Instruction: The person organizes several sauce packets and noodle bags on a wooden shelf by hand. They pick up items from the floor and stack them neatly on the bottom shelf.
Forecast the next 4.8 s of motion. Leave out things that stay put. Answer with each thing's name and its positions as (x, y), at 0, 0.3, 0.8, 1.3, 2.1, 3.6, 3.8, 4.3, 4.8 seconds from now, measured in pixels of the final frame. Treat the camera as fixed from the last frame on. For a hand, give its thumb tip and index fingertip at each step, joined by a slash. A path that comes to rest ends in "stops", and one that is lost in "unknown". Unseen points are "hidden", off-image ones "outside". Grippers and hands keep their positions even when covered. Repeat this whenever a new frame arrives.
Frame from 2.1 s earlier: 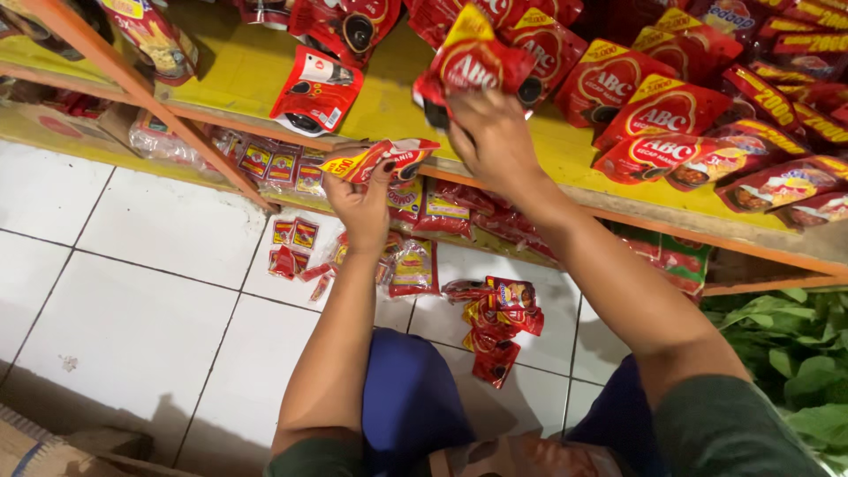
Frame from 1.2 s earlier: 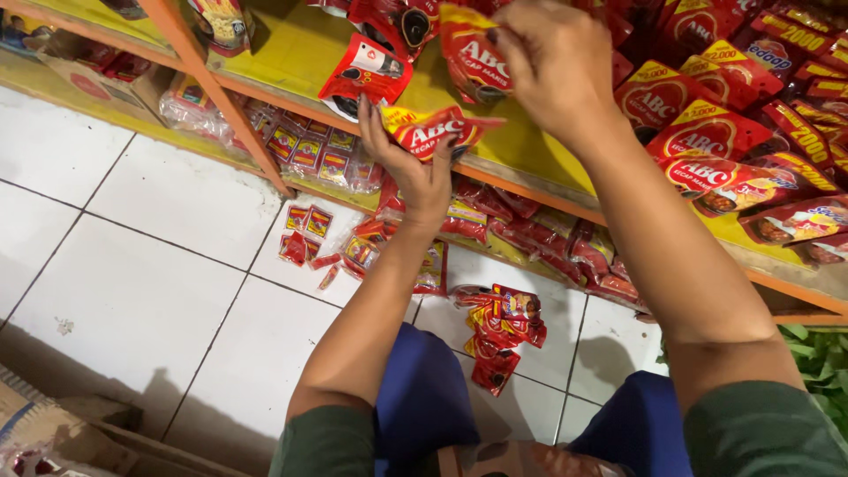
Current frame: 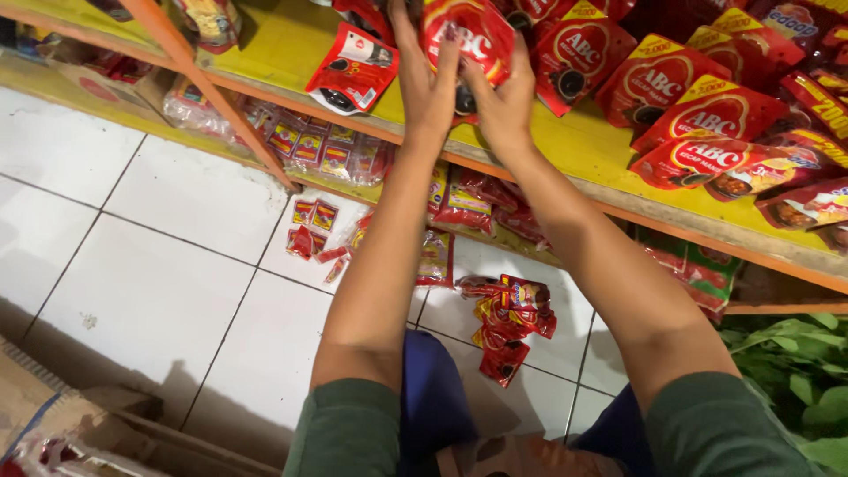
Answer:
large red ABC soy sauce pouch: (466, 45) (445, 28) (455, 44) (468, 77) stops
small red ABC soy sauce pouch: (578, 56) (578, 56) (592, 43) (590, 141) (509, 167) (690, 295) (703, 274) hidden hidden
dark red Sedaap sauce pouch: (525, 294) (525, 294) (525, 294) (525, 294) (525, 294) (525, 294) (525, 294) (525, 294) (526, 321)
left hand: (453, 36)/outside (448, 30)/outside (495, 87)/(423, 22) (533, 168)/(496, 105) (475, 166)/(479, 149) (631, 257)/(633, 246) (659, 241)/(657, 227) unknown
right hand: (466, 62)/(486, 29) (470, 27)/(495, 1) (504, 123)/(533, 68) (559, 195)/(547, 163) (526, 85)/(557, 27) (634, 295)/(664, 240) (628, 279)/(652, 236) (642, 264)/(664, 227) (586, 335)/(576, 321)

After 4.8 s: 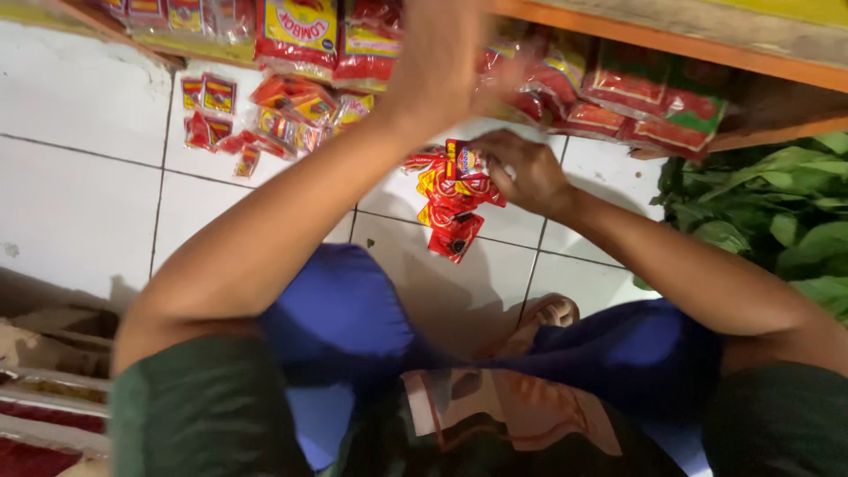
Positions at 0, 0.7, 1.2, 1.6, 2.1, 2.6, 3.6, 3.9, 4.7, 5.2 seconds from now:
dark red Sedaap sauce pouch: (468, 160) (463, 154) (550, 92) (758, 33) outside outside outside stops
small red ABC soy sauce pouch: (485, 192) (485, 192) (485, 192) (485, 192) (485, 192) (485, 192) hidden hidden (465, 156) (459, 145)
small red ABC soy sauce pouch: hidden hidden hidden hidden hidden hidden hidden hidden (440, 166) (423, 122)
left hand: (514, 56)/(486, 14) (435, 193)/(449, 135) (553, 152)/(621, 84) (765, 147)/outside (705, 28)/outside outside (634, 21)/outside (529, 93)/(569, 37) (426, 191)/(416, 136) (443, 134)/(401, 164)
right hand: (494, 162)/(478, 147) (477, 167)/(468, 146) (614, 138)/(599, 138) outside outside outside (630, 40)/outside (572, 138)/(604, 84) (469, 177)/(457, 155) (472, 163)/(458, 127)

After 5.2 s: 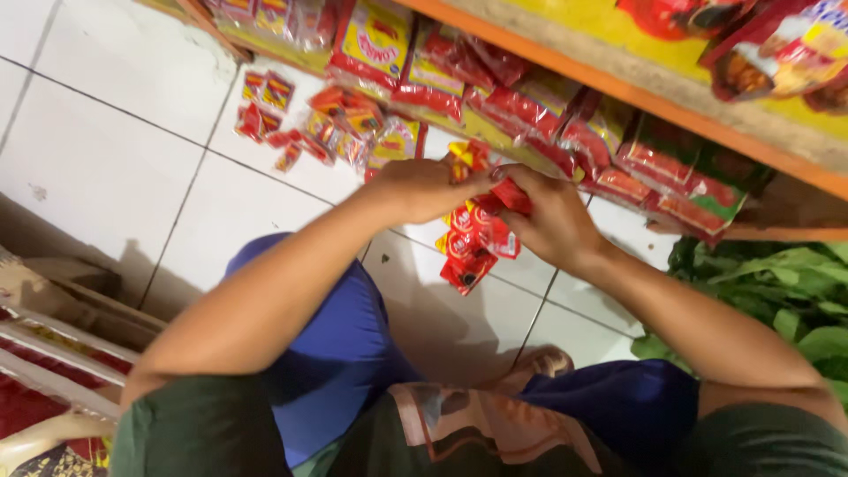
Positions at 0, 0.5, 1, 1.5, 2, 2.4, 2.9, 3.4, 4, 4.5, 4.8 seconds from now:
small red ABC soy sauce pouch: (501, 193) outside outside outside outside outside outside outside outside stops
small red ABC soy sauce pouch: (470, 166) outside outside outside outside outside outside outside outside outside outside
left hand: (490, 180)/(440, 199) (409, 1)/outside outside outside outside outside outside outside outside outside outside
right hand: (509, 212)/(504, 177) (468, 36)/outside (478, 44)/outside outside outside outside outside outside outside outside outside

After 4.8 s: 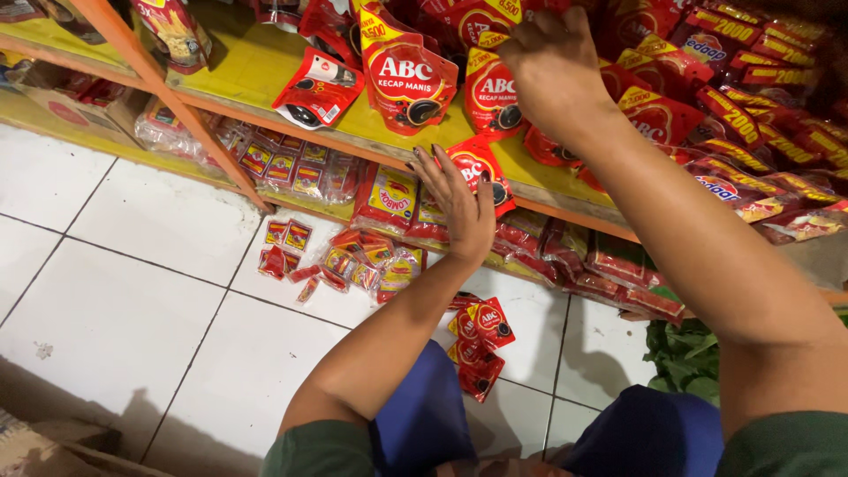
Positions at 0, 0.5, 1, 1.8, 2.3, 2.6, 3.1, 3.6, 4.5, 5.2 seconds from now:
small red ABC soy sauce pouch: (497, 93) (500, 90) (509, 80) (509, 80) hidden hidden hidden hidden hidden hidden
small red ABC soy sauce pouch: (476, 176) (477, 177) (478, 174) (489, 111) (475, 117) stops
small red ABC soy sauce pouch: (490, 322) (490, 322) (490, 322) (490, 322) (490, 322) (490, 322) (504, 348) (502, 350) (510, 347) (567, 293)
small red ABC soy sauce pouch: (469, 351) (469, 351) (469, 351) (469, 351) (469, 351) (469, 351) (469, 351) (487, 384) (574, 392) (549, 264)
left hand: (483, 178)/(435, 147) (484, 179)/(436, 147) (486, 181)/(433, 149) (525, 183)/(494, 129) (510, 323)/(520, 282) (463, 355)/(496, 331) (448, 397)/(446, 353) (457, 397)/(431, 366) (517, 348)/(471, 316) (521, 245)/(529, 231)
right hand: (532, 74)/(525, 64) (525, 87)/(522, 73) (495, 147)/(492, 135) (516, 113)/(519, 66) (517, 317)/(513, 285) (512, 374)/(496, 349) (473, 378)/(469, 342) (473, 378)/(471, 344) (499, 362)/(500, 329) (556, 256)/(567, 235)

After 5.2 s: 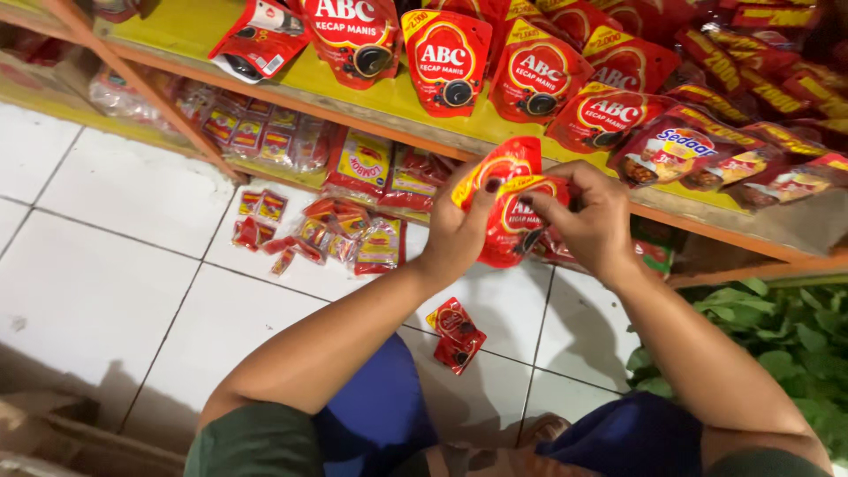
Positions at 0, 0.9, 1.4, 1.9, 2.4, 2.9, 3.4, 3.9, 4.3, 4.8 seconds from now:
small red ABC soy sauce pouch: (526, 215) (505, 87) (509, 100) stops
small red ABC soy sauce pouch: (498, 175) (457, 130) (451, 133) (447, 95) (414, 65) (408, 56) (406, 53) (419, 56) hidden hidden
left hand: (490, 184)/(499, 171) (466, 158)/(469, 149) (466, 157)/(473, 144) (434, 141)/(404, 89) (471, 154)/(440, 99) (488, 156)/(448, 98) (488, 162)/(443, 103) (497, 164)/(440, 100) (490, 194)/(448, 132) (412, 331)/(443, 294)
right hand: (528, 197)/(539, 176) (524, 60)/(534, 45) (512, 165)/(511, 152) (515, 104)/(511, 93) (476, 37)/(478, 28) (471, 14)/(465, 5) (463, 48)/(477, 28) (467, 36)/(473, 34) (517, 163)/(515, 156) (470, 388)/(444, 349)

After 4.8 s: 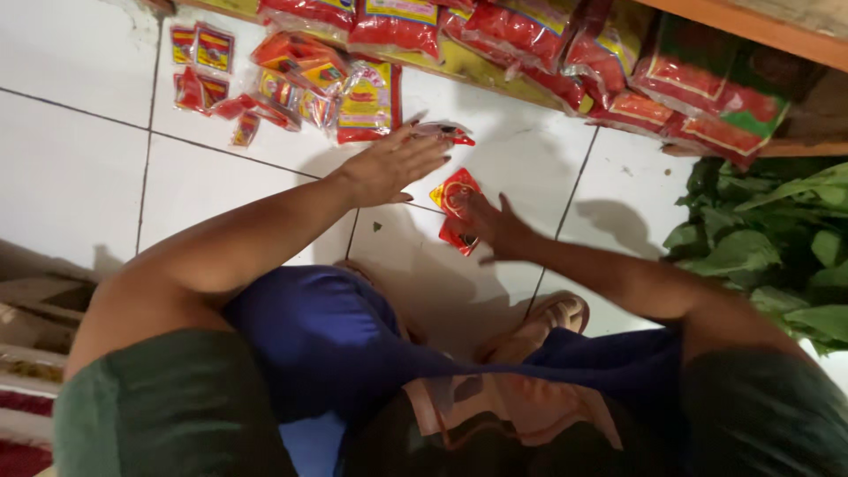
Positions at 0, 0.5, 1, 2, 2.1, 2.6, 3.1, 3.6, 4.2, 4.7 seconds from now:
small red ABC soy sauce pouch: (456, 193) (467, 192) (677, 68) (746, 84) (753, 49) (746, 46) (773, 3) outside outside outside
small red ABC soy sauce pouch: (460, 233) (467, 213) (726, 191) (723, 205) (713, 194) (671, 177) (737, 164) (667, 105) (664, 152) (647, 115)
left hand: (410, 206)/(446, 159) (423, 168)/(434, 114) (522, 68)/(456, 120) (611, 160)/(630, 106) (608, 153)/(625, 108) (583, 125)/(604, 102) (594, 94)/(617, 84) (575, 55)/(585, 50) (579, 72)/(575, 95) (562, 65)/(574, 57)
right hand: (480, 263)/(450, 222) (469, 216)/(458, 206) (620, 172)/(623, 137) (751, 28)/(759, 13) (761, 0)/outside outside (757, 43)/outside (680, 32)/(693, 24) (685, 64)/(682, 22) (653, 67)/(636, 48)

